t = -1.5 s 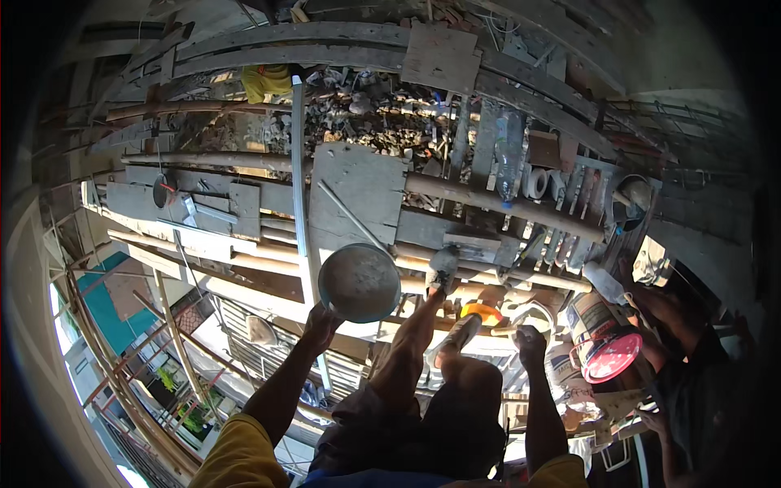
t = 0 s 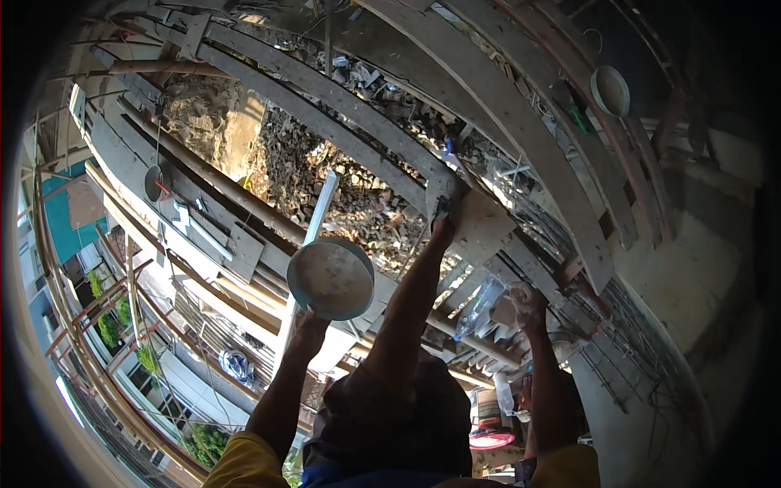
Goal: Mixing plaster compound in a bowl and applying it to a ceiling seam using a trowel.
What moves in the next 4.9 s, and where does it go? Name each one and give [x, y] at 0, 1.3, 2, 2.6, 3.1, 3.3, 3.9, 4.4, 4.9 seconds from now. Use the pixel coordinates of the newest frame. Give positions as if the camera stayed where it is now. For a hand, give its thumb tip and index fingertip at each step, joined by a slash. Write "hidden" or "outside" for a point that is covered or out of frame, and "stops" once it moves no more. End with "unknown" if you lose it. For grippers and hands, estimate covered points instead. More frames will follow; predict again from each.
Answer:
blue plastic mixing bowl: [331, 279] [323, 148] [279, 140] [288, 133] [289, 131] [292, 124] [290, 106] [295, 89] [298, 88]
left hand: [308, 305]/[324, 290] [367, 136]/[364, 151] [296, 158]/[300, 157] [310, 146]/[313, 153] [326, 141]/[317, 144] [337, 133]/[316, 143] [297, 136]/[316, 129] [299, 120]/[315, 109] [296, 122]/[314, 109]
right hand: [512, 293]/[513, 288] [446, 114]/[442, 123] [423, 137]/[420, 136] [434, 122]/[435, 122] [441, 121]/[441, 120] [444, 125]/[444, 123] [453, 133]/[454, 132] stops

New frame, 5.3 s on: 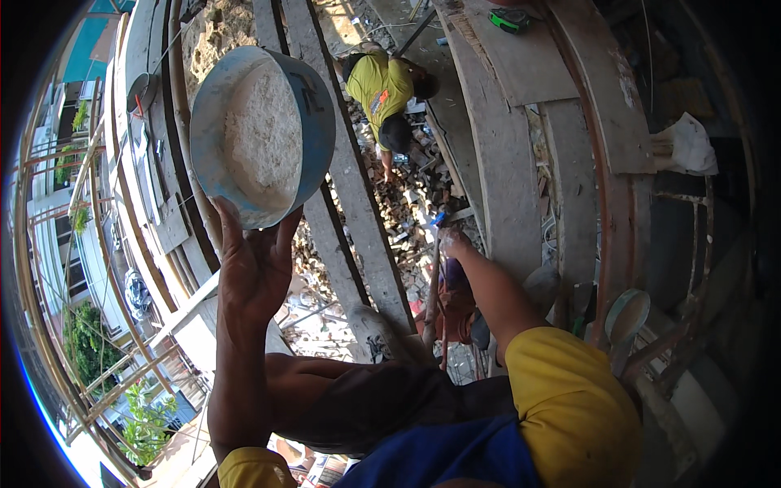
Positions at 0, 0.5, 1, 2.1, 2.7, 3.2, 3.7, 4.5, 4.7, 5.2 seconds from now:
blue plastic mixing bowl: [262, 137] [272, 129] [287, 124] [265, 145] [260, 141] [264, 132] [324, 123] [298, 85] [315, 106] [339, 107]
putty knife with wooden handle: hidden hidden hidden [417, 178] [415, 145] [425, 129] [325, 120] [311, 56] [336, 54] [356, 41]
left hand: [223, 200]/[271, 177] [229, 196]/[280, 176] [233, 193]/[289, 173] [216, 209]/[268, 187] [213, 207]/[257, 184] [228, 190]/[262, 170] [269, 163]/[307, 149] [262, 118]/[303, 106] [290, 125]/[321, 126] [317, 118]/[341, 134]
right hand: [450, 242]/[451, 240] [455, 222]/[451, 213] [455, 220]/[455, 216] [419, 195]/[422, 192] [433, 149]/[437, 151] [421, 95]/[418, 96] [386, 114]/[326, 96] [325, 32]/[324, 31] [338, 42]/[336, 38] [356, 39]/[363, 36]

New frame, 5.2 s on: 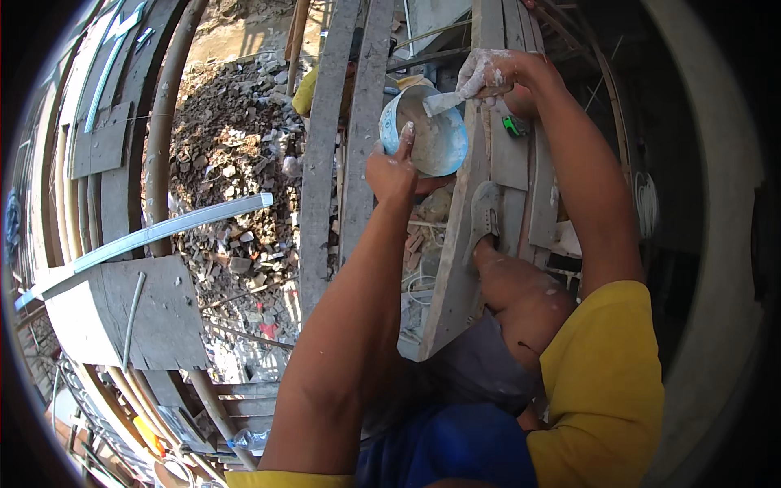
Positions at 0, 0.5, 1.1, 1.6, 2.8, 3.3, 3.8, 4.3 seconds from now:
blue plastic mixing bowl: [423, 131] [425, 127] [458, 132] [487, 165] [489, 140] [488, 130] stops
putty knife with wooden handle: [461, 96] [440, 115] [509, 118] stops
clear plastic cup: hidden hidden hidden hidden [563, 92] [546, 110] stops
left hand: [410, 129]/[396, 148] [391, 123]/[390, 143] [436, 132]/[432, 146] [470, 161]/[464, 169] [472, 140]/[468, 150] [475, 131]/[466, 139] stops
right hand: [469, 98]/[467, 97] [455, 112]/[457, 103] [532, 93]/[532, 92] [531, 107]/[532, 90] [570, 107]/[573, 80] [557, 118]/[551, 93] [558, 115]/[550, 95] [555, 114]/[557, 85]

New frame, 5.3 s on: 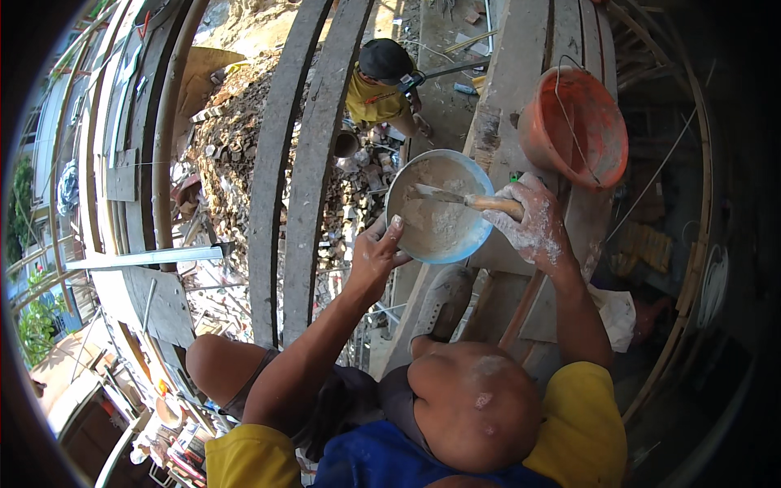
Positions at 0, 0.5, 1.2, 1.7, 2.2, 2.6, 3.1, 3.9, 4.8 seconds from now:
blue plastic mixing bowl: [441, 206] [440, 203] [438, 200] [436, 192] [434, 184] [437, 173] [442, 166] [405, 153] [375, 145]
putty knife with wooden handle: [467, 200] [483, 194] [464, 225] [430, 228] [469, 228] [482, 234] [473, 211] [415, 202] [413, 136]
left hand: [397, 216]/[408, 217] [398, 213]/[407, 213] [399, 213]/[406, 207] [394, 206]/[406, 204] [389, 202]/[402, 198] [383, 187]/[402, 184] [377, 176]/[394, 164] [341, 161]/[365, 151] [317, 151]/[347, 139]
right hand: [495, 215]/[505, 189] [492, 214]/[499, 189] [471, 237]/[480, 219] [452, 255]/[448, 237] [469, 251]/[486, 237] [479, 245]/[497, 225] [478, 233]/[492, 216] [442, 213]/[452, 196] [425, 154]/[439, 136]

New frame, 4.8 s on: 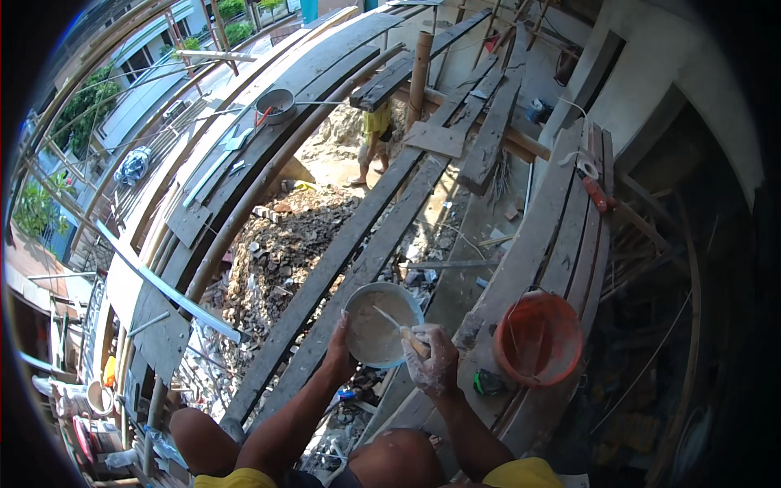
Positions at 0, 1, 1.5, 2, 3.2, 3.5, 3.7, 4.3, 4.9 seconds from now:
blue plastic mixing bowl: [382, 325] [337, 298] [340, 299] stops
putty knife with wooden handle: [403, 331] [348, 291] [343, 280] [341, 288] [362, 319] [337, 311] [331, 308] [337, 288] [336, 312]
left hand: [344, 314]/[366, 313] [326, 273]/[329, 282] [331, 273]/[337, 272] stops
right hand: [407, 342]/[418, 334] [355, 300]/[353, 294] [347, 296]/[351, 290] [340, 295]/[351, 299] [368, 327]/[372, 323] [334, 320]/[340, 317] [334, 315]/[342, 308] [335, 300]/[344, 300] [338, 319]/[346, 316]

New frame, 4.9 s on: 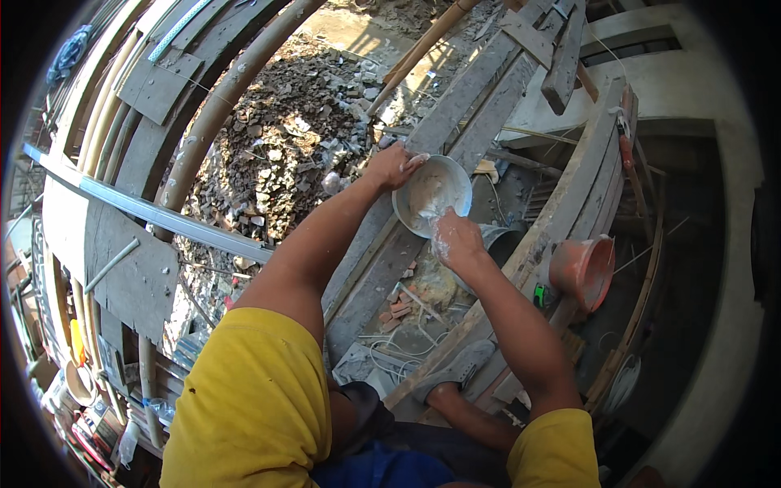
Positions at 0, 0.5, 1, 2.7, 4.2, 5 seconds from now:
putty knife with wooden handle: [433, 217] [448, 194] [439, 190] [451, 225] [441, 221] [451, 204]
right hand: [439, 228]/[445, 223] [447, 220]/[450, 216] [445, 215]/[445, 208] [456, 230]/[462, 225] [439, 234]/[449, 231] [453, 228]/[456, 225]

